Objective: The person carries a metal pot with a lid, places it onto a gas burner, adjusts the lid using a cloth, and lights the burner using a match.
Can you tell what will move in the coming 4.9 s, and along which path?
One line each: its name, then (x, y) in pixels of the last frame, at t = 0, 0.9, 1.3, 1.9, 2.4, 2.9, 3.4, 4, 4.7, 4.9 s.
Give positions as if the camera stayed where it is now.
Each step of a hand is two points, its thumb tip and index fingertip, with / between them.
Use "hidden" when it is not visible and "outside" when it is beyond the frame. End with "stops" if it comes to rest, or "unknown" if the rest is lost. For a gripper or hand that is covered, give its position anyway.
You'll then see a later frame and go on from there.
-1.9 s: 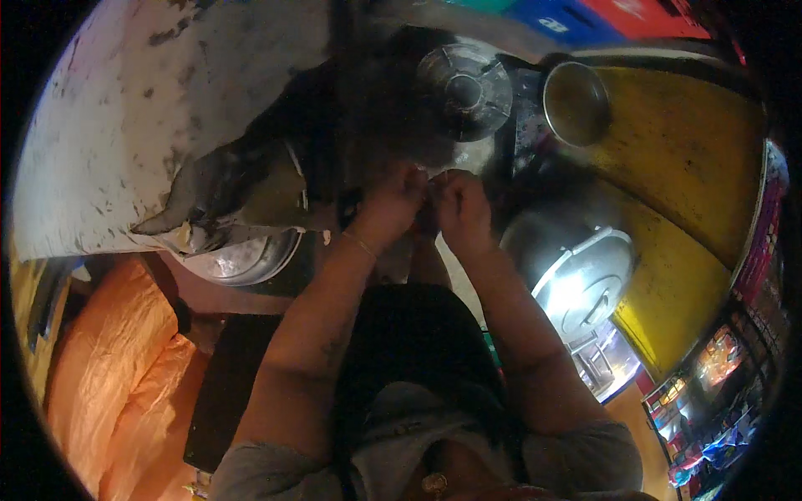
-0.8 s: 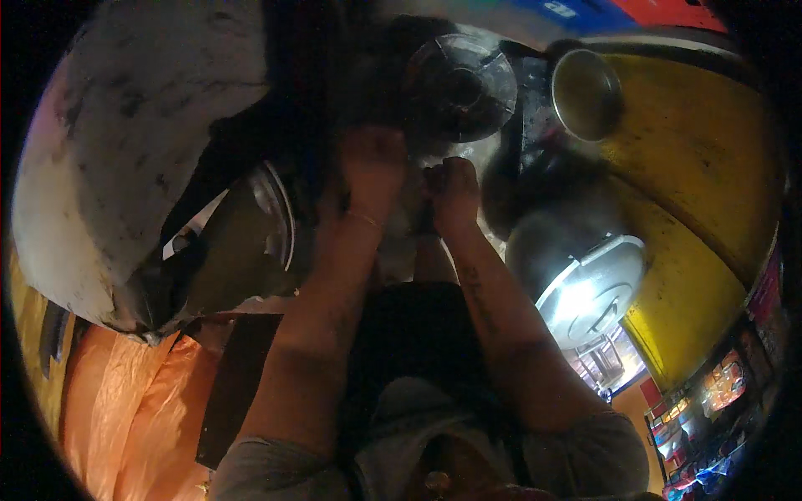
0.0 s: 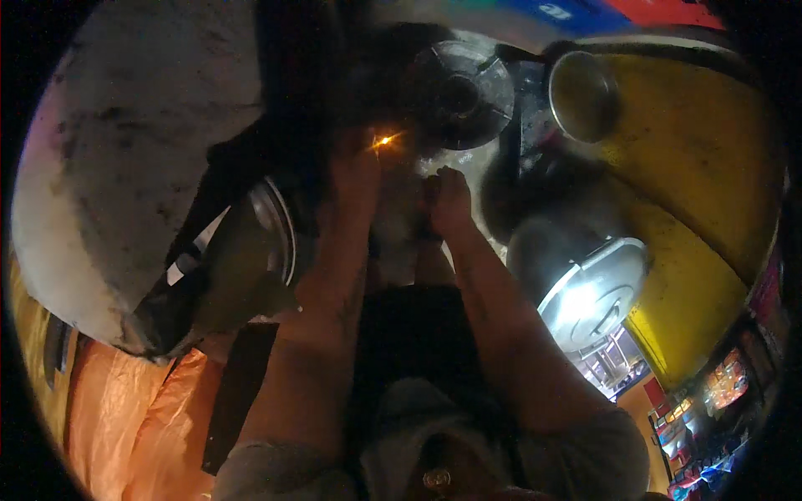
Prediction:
small matchbox: (431, 185) hidden hidden hidden hidden (413, 257) (469, 316) (439, 344) (413, 308) (409, 306)
wooden matchstick: (381, 143) (444, 89) (437, 93) hidden hidden hidden hidden hidden hidden hidden
left hand: (374, 139)/(371, 137) (414, 87)/(407, 88) (419, 90)/(411, 91) (411, 150)/(399, 136) (393, 271)/(388, 257) (401, 261)/(396, 238) (452, 331)/(448, 322) (436, 379)/(418, 370) (421, 368)/(404, 351) (412, 328)/(398, 313)
right hand: (425, 190)/(430, 174) (431, 145)/(429, 137) (437, 142)/(439, 131) (433, 138)/(440, 123) (427, 207)/(431, 196) (411, 272)/(413, 248) (451, 339)/(490, 296) (469, 350)/(478, 338) (454, 317)/(456, 307) (461, 337)/(469, 326)

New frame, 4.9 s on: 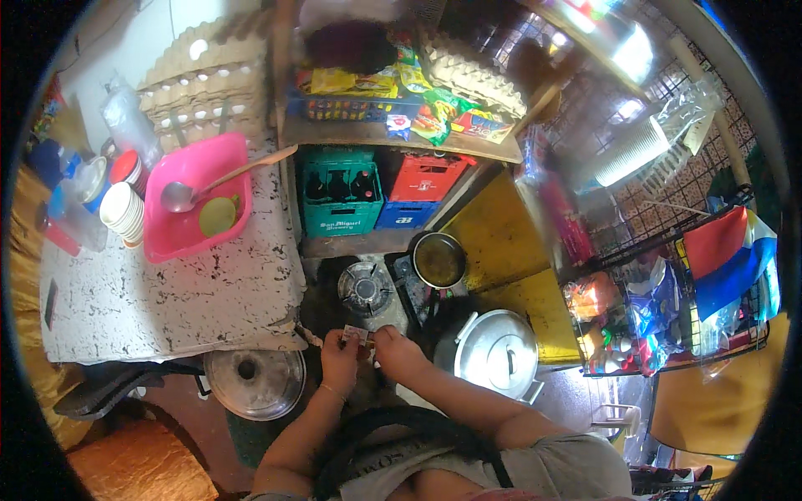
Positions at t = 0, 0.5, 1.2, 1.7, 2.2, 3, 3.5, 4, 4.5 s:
small matchbox: (357, 336) (359, 338) (343, 362) (385, 323) (368, 345) hidden hidden hidden hidden
wooden matchstick: hidden (366, 335) (361, 330) (359, 327) (336, 305) (349, 291) (357, 291) (352, 291) (346, 293)
left hand: (358, 335)/(354, 336) (371, 341)/(364, 331) (325, 352)/(321, 351) (352, 322)/(352, 317) (331, 304)/(327, 306) (342, 288)/(337, 289) (349, 289)/(347, 288) (347, 294)/(345, 293) (345, 295)/(342, 293)
right hand: (382, 351)/(382, 344) (373, 344)/(371, 337) (346, 354)/(350, 352) (389, 311)/(391, 312) (366, 342)/(365, 340) (365, 337)/(367, 337) (368, 314)/(366, 311) stops

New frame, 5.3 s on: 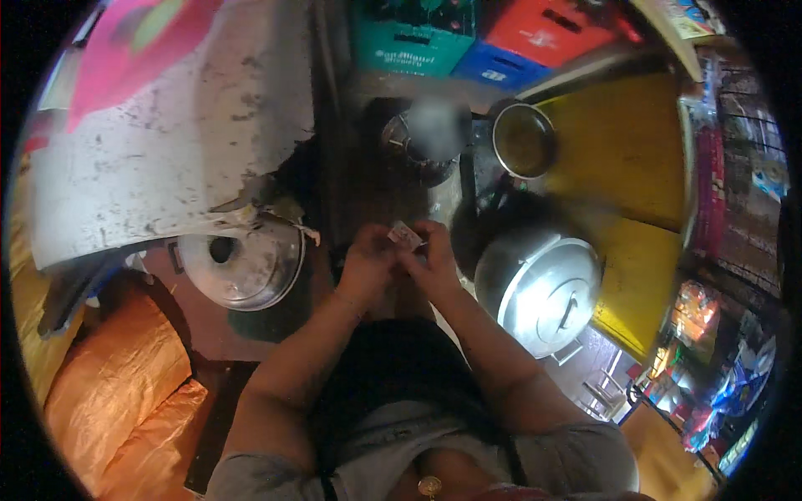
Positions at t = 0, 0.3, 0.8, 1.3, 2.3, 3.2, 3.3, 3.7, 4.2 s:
small matchbox: (405, 237) (405, 225) (399, 233) (394, 238) (416, 222) (412, 200) (413, 201) (396, 206) (388, 206)
left hand: (403, 245)/(393, 231) (399, 229)/(394, 221) (395, 229)/(393, 229) (389, 234)/(385, 225) (379, 194)/(377, 191) (381, 137)/(381, 136) (379, 139)/(379, 138) (386, 189)/(386, 188) (372, 200)/(370, 195)
right hand: (407, 247)/(419, 224) (406, 246)/(417, 215) (417, 250)/(418, 243) (421, 248)/(421, 245) (426, 210)/(430, 208) (403, 204)/(404, 201) (400, 205)/(401, 201) (391, 207)/(395, 204) (384, 211)/(395, 197)

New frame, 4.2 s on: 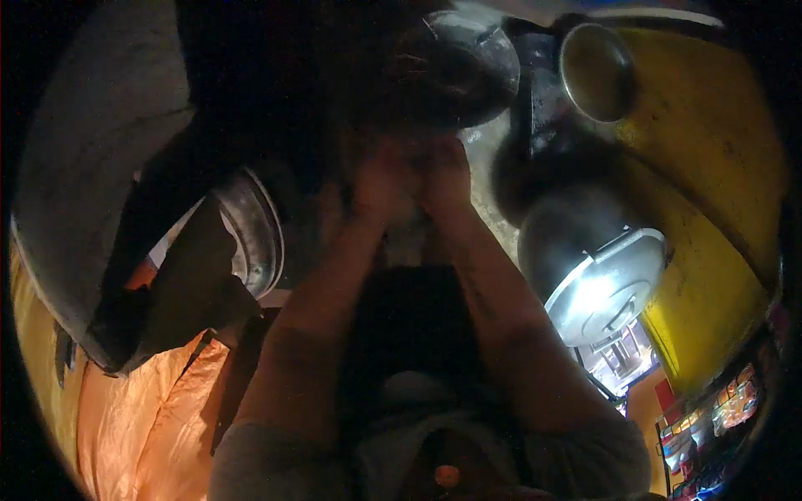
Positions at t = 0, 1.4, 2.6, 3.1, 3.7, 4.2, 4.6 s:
small matchbox: (422, 160) (428, 168) (420, 172) (438, 162) (449, 166) hidden hidden
wooden matchstick: hidden hidden hidden (402, 154) (428, 64) (438, 60) (444, 66)
left hand: (398, 153)/(396, 145) (423, 169)/(418, 157) (422, 166)/(418, 155) (403, 150)/(409, 144) (418, 61)/(417, 57) (427, 54)/(425, 53) (433, 54)/(431, 55)
right hand: (416, 166)/(432, 147) (426, 190)/(440, 160) (437, 175)/(439, 168) (449, 167)/(448, 153) (439, 136)/(439, 134) (450, 117)/(453, 109) (462, 112)/(454, 104)

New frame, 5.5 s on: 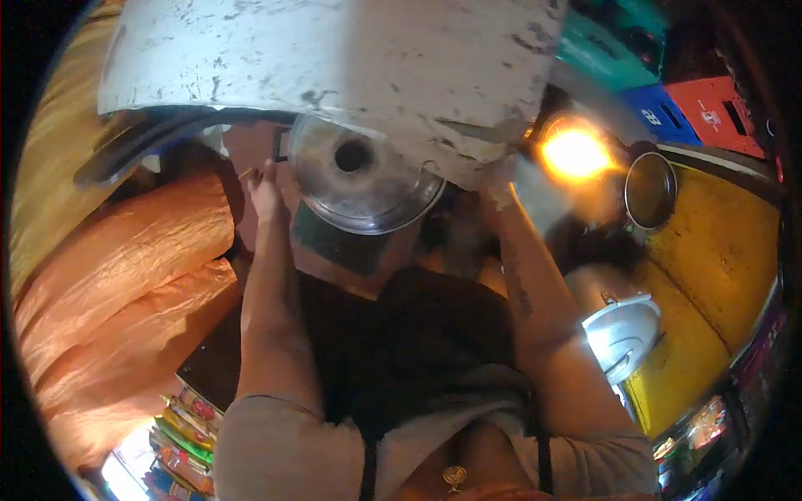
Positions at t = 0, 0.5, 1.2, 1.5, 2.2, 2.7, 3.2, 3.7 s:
steel pot with black-knobbed lid: (363, 173) (374, 189) (557, 246) (611, 184) (611, 168) (611, 182) (623, 198) (617, 180)
left hand: (277, 161)/(270, 165) (291, 156)/(295, 159) (413, 222)/(410, 221) (484, 164)/(485, 143) (487, 142)/(484, 118) (500, 129)/(495, 130) (522, 185)/(519, 142) (511, 170)/(515, 125)
right hand: (472, 175)/(470, 174) (473, 182)/(474, 182) (629, 246)/(627, 241) (659, 212)/(659, 209) (683, 207)/(685, 205) (543, 366)/(539, 366) (508, 388)/(506, 385) (502, 372)/(499, 370)

